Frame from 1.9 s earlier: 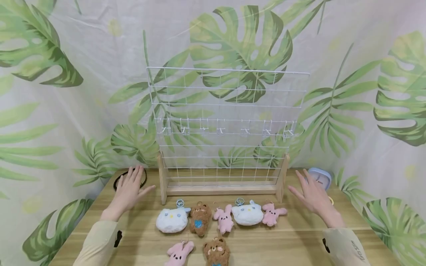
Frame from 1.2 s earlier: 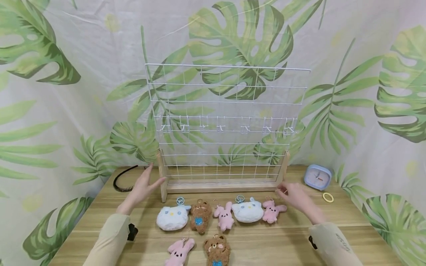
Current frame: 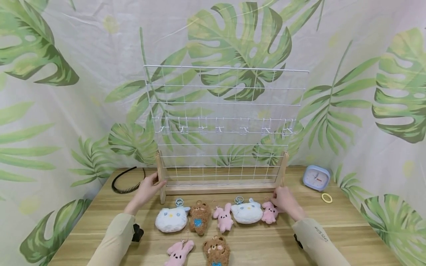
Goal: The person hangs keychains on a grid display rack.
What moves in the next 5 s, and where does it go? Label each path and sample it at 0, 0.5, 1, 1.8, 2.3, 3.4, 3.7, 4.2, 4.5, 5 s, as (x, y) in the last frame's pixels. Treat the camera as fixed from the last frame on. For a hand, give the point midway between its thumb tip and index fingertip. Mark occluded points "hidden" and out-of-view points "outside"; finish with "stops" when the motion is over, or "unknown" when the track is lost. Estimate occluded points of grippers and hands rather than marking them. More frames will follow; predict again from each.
pink plush bunny keychain: (270, 213) (270, 213) (270, 214) (270, 215) (271, 212) (284, 179) (290, 166) (293, 153) stops
right hand: (264, 200) (265, 200) (266, 201) (267, 199) (268, 193) (279, 163) (286, 145) (289, 132) (288, 132) (285, 135)

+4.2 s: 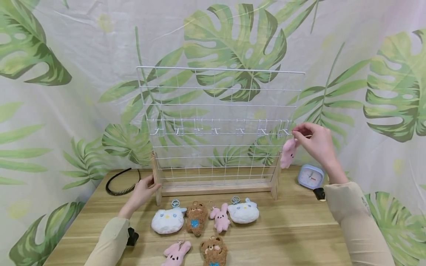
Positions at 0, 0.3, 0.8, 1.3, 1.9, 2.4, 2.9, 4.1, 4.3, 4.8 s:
pink plush bunny keychain: (288, 153) (288, 152) (285, 154) (283, 158) (279, 157) stops
right hand: (284, 132) (284, 132) (281, 135) (279, 138) (279, 139) (281, 147) (254, 176) (229, 196) (228, 198) (231, 195)

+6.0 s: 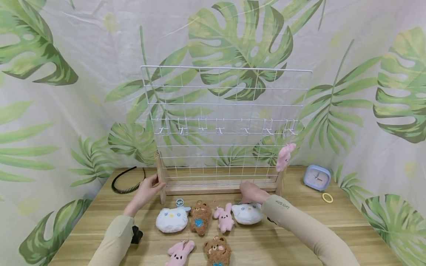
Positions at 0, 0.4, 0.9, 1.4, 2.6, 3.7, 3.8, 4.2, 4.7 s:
white plush cat keychain: (247, 214) (247, 214) (247, 214) (248, 215) (252, 211) (265, 167) (267, 164) (268, 154) (265, 155)
right hand: (235, 199) (235, 200) (237, 199) (238, 198) (245, 189) (262, 143) (264, 138) (264, 131) (262, 132)

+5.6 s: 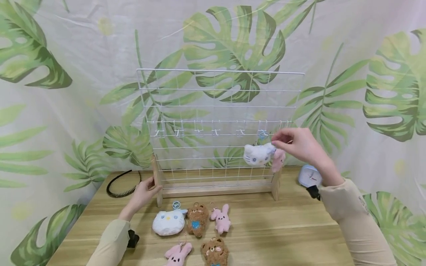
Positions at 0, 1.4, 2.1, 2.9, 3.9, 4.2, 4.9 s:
pink plush bunny keychain: (222, 219) (221, 221) (222, 220) (224, 194) (237, 159) (237, 157) (236, 156)
right hand: (263, 144) (209, 201) (211, 197) (220, 176) (237, 131) stops

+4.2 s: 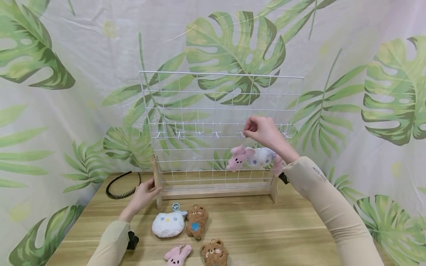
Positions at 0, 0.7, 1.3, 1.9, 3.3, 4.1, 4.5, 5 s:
brown plush bear keychain: (196, 222) (196, 222) (196, 222) (198, 221) (198, 223) (203, 210) (210, 184) (220, 155)
right hand: (236, 132) (239, 132) (204, 191) (191, 202) (193, 200) (196, 185) (205, 160) (213, 134)

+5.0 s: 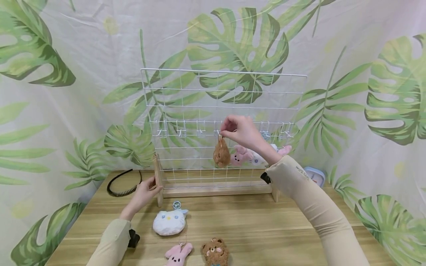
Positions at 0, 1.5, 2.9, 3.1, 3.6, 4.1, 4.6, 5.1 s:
white plush cat keychain: (169, 222) (169, 222) (170, 222) (169, 223) (170, 223) (170, 223) (171, 223) (180, 205)
right hand: (214, 133) (205, 165) (171, 201) (171, 202) (171, 201) (176, 204) (172, 197) (172, 185)

